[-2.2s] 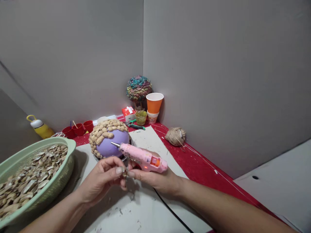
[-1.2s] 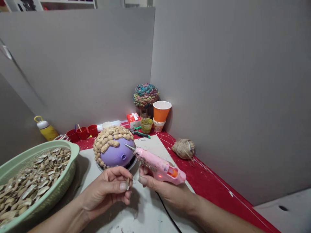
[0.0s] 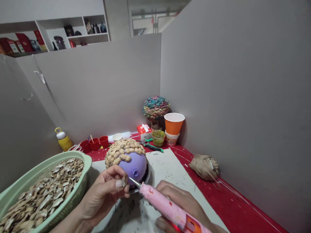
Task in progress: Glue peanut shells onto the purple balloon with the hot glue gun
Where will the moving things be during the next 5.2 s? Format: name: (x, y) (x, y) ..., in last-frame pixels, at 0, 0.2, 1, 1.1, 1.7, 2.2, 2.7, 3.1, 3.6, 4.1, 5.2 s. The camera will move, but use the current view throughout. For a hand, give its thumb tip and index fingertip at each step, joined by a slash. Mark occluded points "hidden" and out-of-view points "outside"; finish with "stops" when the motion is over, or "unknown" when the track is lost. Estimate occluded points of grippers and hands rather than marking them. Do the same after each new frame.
right hand: (155, 218)/(160, 215) (152, 218)/(162, 221) (149, 211)/(159, 219) (149, 212)/(159, 220) (149, 210)/(161, 219) (151, 209)/(161, 218) (153, 207)/(165, 219) (152, 209)/(164, 220) (153, 209)/(164, 219) (153, 209)/(163, 218) (152, 210)/(163, 221)

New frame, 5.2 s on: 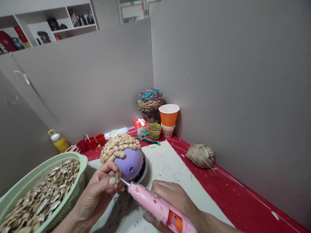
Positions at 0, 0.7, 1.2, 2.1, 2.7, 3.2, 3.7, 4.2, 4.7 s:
pink hot glue gun: (158, 207) (156, 209) (157, 210) (156, 211) (157, 209) (157, 207) (159, 208) (169, 146) (139, 126)
peanut shell: (118, 177) (118, 176) (118, 175) (118, 175) (118, 176) (119, 178) (122, 183) (100, 178) (107, 151)
left hand: (118, 179)/(116, 173) (117, 178)/(116, 172) (117, 177)/(116, 171) (117, 176)/(116, 171) (118, 176)/(117, 171) (119, 179)/(118, 173) (122, 184)/(120, 178) (99, 181)/(91, 175) (116, 148)/(121, 150)
right hand: (146, 206)/(158, 216) (148, 209)/(159, 219) (147, 207)/(159, 220) (145, 209)/(158, 220) (145, 207)/(156, 217) (147, 204)/(157, 216) (147, 205)/(160, 216) (151, 151)/(146, 148) (128, 132)/(124, 131)

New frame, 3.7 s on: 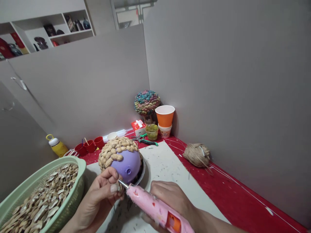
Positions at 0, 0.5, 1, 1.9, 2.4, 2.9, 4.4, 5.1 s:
pink hot glue gun: (156, 209) (163, 148) (135, 129) (135, 131) (135, 131) (135, 132) (129, 140) (128, 143)
peanut shell: (119, 186) (97, 181) (104, 154) hidden hidden hidden hidden hidden
left hand: (119, 187)/(117, 181) (96, 184)/(89, 179) (113, 151)/(118, 153) (122, 152)/(125, 158) (123, 152)/(126, 158) (123, 165)/(127, 159) (113, 153)/(112, 138) (116, 153)/(113, 140)
right hand: (144, 207)/(156, 217) (146, 153)/(142, 150) (125, 134)/(121, 133) (126, 136)/(122, 128) (126, 137)/(122, 133) (126, 137)/(123, 134) (123, 152)/(123, 147) (124, 153)/(129, 150)

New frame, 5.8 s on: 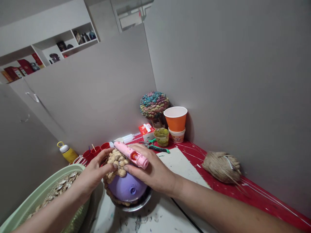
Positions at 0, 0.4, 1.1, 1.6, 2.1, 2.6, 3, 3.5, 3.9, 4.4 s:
pink hot glue gun: (131, 155) (131, 155) (131, 155) (131, 154) (130, 178) (123, 203) (137, 184) (149, 133) (141, 145) (140, 143)
left hand: (118, 164)/(116, 149) (118, 164)/(116, 149) (120, 163)/(117, 149) (108, 155)/(110, 148) (102, 214)/(101, 226) (105, 232)/outside outside (99, 191)/(92, 174) (104, 184)/(101, 169) (110, 188)/(102, 169)
right hand: (128, 167)/(133, 165) (126, 166)/(129, 163) (126, 166)/(124, 159) (126, 162)/(127, 161) (114, 202)/(113, 194) outside (118, 193)/(121, 193) (138, 143)/(140, 138) (131, 150)/(133, 148) (130, 150)/(132, 149)

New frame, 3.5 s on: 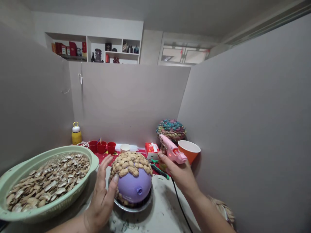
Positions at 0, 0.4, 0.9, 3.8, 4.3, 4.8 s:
pink hot glue gun: (172, 150) (158, 156) (159, 154) hidden hidden (183, 174)
peanut shell: hidden hidden hidden hidden (84, 175) (128, 183)
left hand: (113, 175)/(111, 159) (114, 172)/(111, 159) (115, 179)/(114, 160) (69, 177)/(71, 177) (85, 175)/(85, 177) (121, 195)/(131, 187)
right hand: (159, 153)/(159, 151) (148, 156)/(147, 155) (149, 156)/(147, 156) unknown

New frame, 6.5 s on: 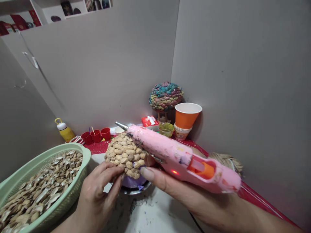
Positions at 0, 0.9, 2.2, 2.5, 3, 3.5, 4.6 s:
pink hot glue gun: (178, 157) (135, 190) (167, 222) (174, 224) (167, 223) (161, 211) (157, 218)
peanut shell: (122, 168) (116, 214) outside (123, 211) (126, 191) (119, 183) (122, 187)
left hand: (119, 177)/(125, 172) (114, 212)/(118, 213) outside (121, 215)/(119, 210) (127, 192)/(123, 189) (118, 186)/(116, 183) (122, 189)/(119, 188)
right hand: (143, 169)/(146, 169) (111, 218)/(121, 212) outside/(150, 228) outside/(151, 219) (150, 230)/(156, 227) (150, 220)/(157, 221) (146, 221)/(153, 223)

